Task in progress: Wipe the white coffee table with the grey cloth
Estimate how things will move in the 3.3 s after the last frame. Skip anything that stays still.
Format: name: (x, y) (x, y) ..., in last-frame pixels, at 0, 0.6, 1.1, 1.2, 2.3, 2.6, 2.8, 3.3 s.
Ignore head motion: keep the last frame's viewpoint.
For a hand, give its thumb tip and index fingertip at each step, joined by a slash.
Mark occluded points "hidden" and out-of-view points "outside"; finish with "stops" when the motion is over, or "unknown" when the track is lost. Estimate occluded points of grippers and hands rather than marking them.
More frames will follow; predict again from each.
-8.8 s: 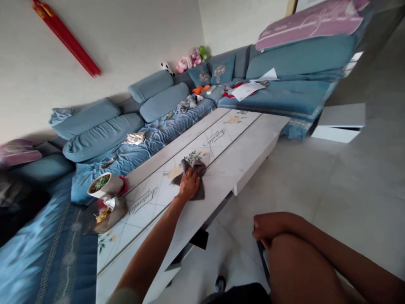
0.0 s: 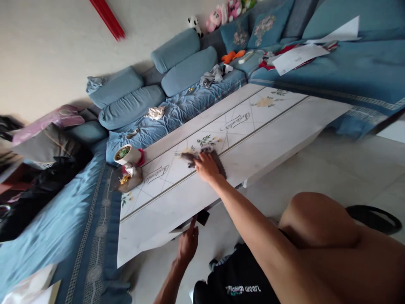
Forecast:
grey cloth: (206, 162) (198, 168) (238, 144) (230, 147) (209, 165) (299, 127) (251, 142) (243, 152)
left hand: (194, 228)/(197, 219) (151, 199)/(149, 192) (150, 198)/(149, 192) (150, 199)/(148, 192) (150, 203)/(148, 195) unknown
right hand: (198, 165)/(196, 159) (191, 173)/(188, 167) (226, 147)/(226, 141) (221, 151)/(220, 145) (207, 172)/(202, 166) (283, 129)/(282, 124) (244, 150)/(240, 144) (244, 161)/(238, 156)

